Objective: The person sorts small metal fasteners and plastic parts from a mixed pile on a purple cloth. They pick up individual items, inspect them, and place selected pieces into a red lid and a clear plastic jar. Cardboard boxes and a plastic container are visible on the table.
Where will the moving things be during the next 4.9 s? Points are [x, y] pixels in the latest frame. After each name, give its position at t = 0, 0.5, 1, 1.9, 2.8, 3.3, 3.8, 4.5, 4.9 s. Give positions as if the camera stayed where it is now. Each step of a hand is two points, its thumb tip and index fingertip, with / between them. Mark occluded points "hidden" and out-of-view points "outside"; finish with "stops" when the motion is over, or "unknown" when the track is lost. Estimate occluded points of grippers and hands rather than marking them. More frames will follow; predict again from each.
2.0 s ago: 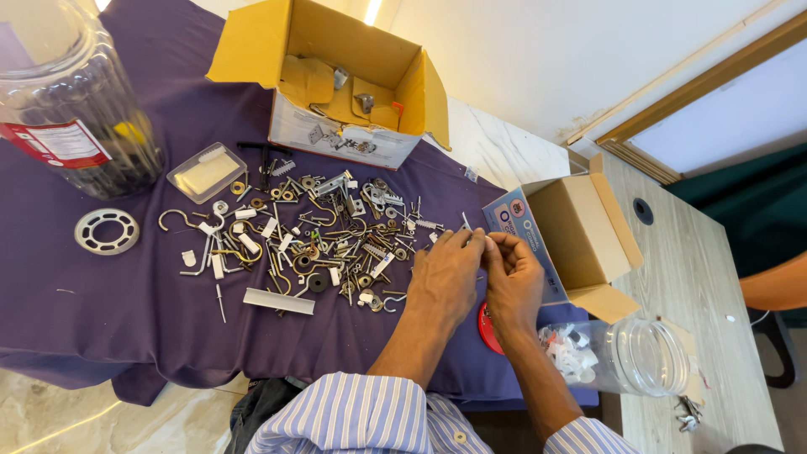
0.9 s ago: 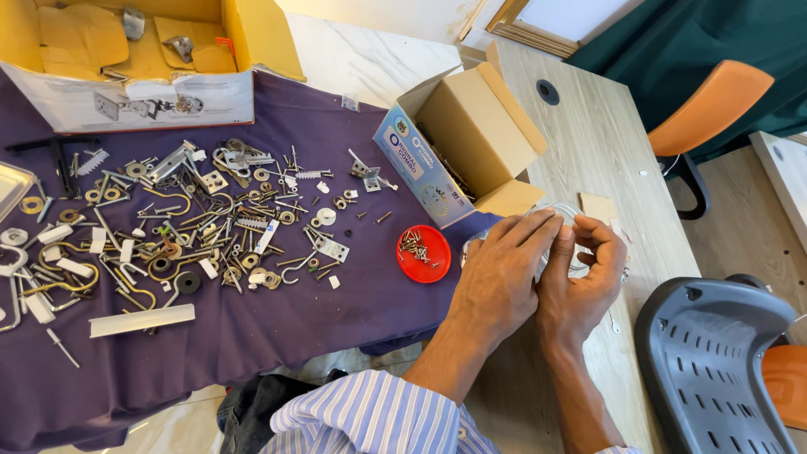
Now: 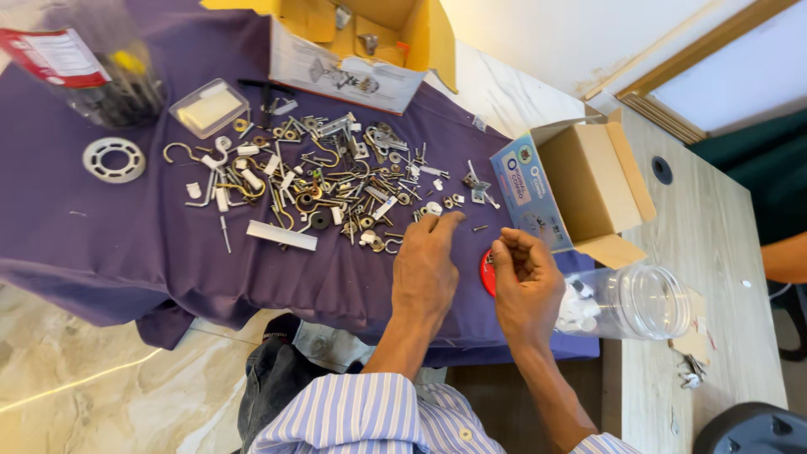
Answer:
long silver-white strip: [281, 236] [281, 236] [281, 236] [281, 236] [281, 236] [281, 236] [281, 236] [259, 226] [212, 204]
left hand: [442, 252]/[459, 213] [367, 266]/[366, 222] [362, 274]/[359, 222] [346, 281]/[326, 197] [346, 263]/[328, 196] [345, 258]/[327, 195] [346, 237]/[313, 185] [343, 231]/[318, 194] [281, 216]/[275, 186]
right hand: [498, 244]/[503, 233] [402, 259]/[417, 229] [400, 256]/[407, 240] [362, 235]/[374, 208] [352, 208]/[354, 182] [362, 207]/[358, 190] [367, 204]/[344, 173] [357, 197]/[320, 167] [342, 188]/[306, 168]

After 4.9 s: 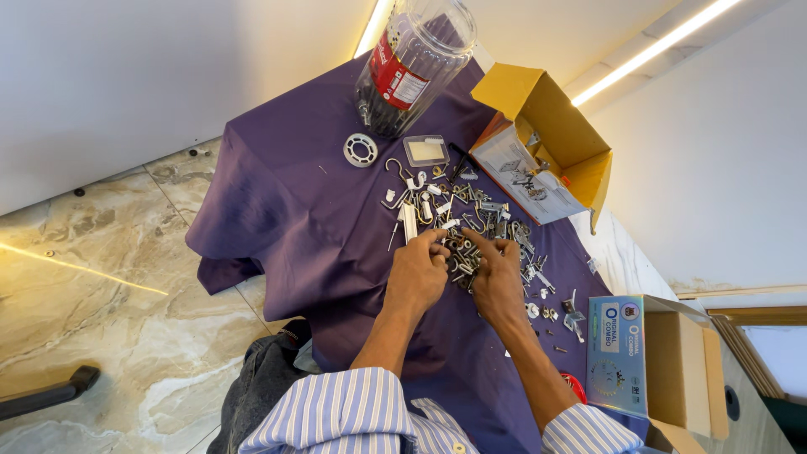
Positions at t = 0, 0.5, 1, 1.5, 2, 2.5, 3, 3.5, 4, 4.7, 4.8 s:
small metal screw: hidden hidden hidden hidden hidden hidden [481, 221] [518, 279] [557, 375] hidden hidden
left hand: [440, 258]/[444, 234] [435, 260]/[440, 228] [433, 253]/[437, 225] [431, 246]/[439, 223] [428, 236]/[450, 215] [422, 245]/[436, 232] [446, 233]/[456, 218] [523, 273]/[519, 272] [540, 373]/[562, 368] [513, 328]/[542, 306] [506, 320]/[532, 301]
right hand: [485, 262]/[469, 234] [487, 247]/[472, 216] [480, 246]/[456, 216] [479, 249]/[459, 227] [480, 247]/[473, 238] [464, 220]/[471, 214] [481, 227]/[485, 224] [515, 286]/[516, 280] [561, 379]/[564, 382] [558, 372]/[559, 371] [555, 359]/[556, 357]

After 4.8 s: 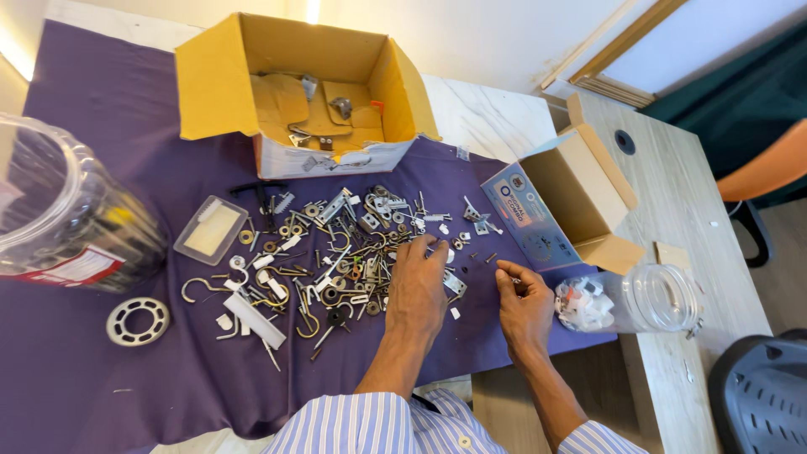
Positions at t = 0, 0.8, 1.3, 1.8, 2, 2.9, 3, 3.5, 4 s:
small metal screw: hidden [433, 244] [453, 251] [509, 277] [510, 283] hidden hidden hidden hidden
small metal screw: hidden hidden hidden hidden hidden hidden hidden [413, 234] [422, 252]
left hand: [434, 287]/[443, 247] [416, 294]/[422, 247] [441, 286]/[437, 243] [479, 315]/[491, 268] [482, 311]/[488, 278] [422, 282]/[425, 259] [412, 286]/[419, 266] [389, 287]/[391, 281] [404, 298]/[407, 275]
right hand: [499, 272]/[499, 265] [438, 252]/[441, 240] [454, 254]/[457, 249] [511, 282]/[515, 279] [512, 292]/[516, 285] [464, 258]/[468, 244] [452, 253]/[454, 237] [418, 244]/[420, 229] [432, 257]/[434, 251]

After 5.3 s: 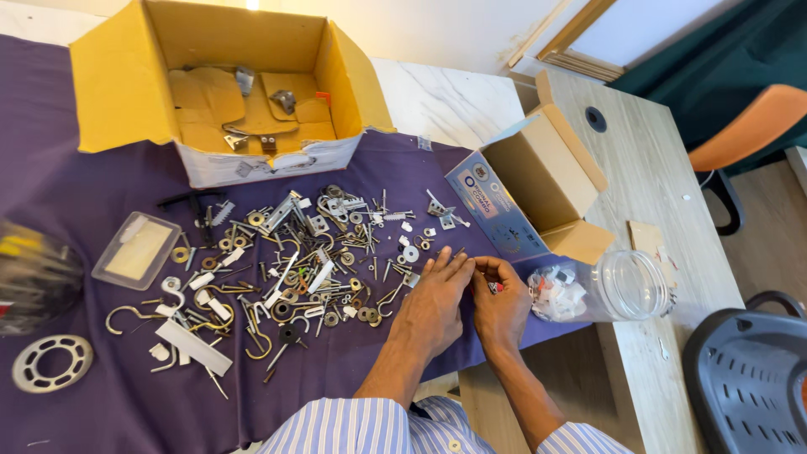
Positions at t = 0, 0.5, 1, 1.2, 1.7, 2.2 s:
left hand: [450, 302]/[471, 257] [384, 270]/[358, 223] [358, 265]/[367, 237] [364, 253]/[363, 250] [364, 259]/[364, 252] [364, 265]/[365, 248]
right hand: [474, 269]/[475, 262] [394, 238]/[393, 215] [371, 208]/[379, 193] [373, 212]/[376, 207] [372, 224]/[375, 211] [371, 226]/[376, 221]

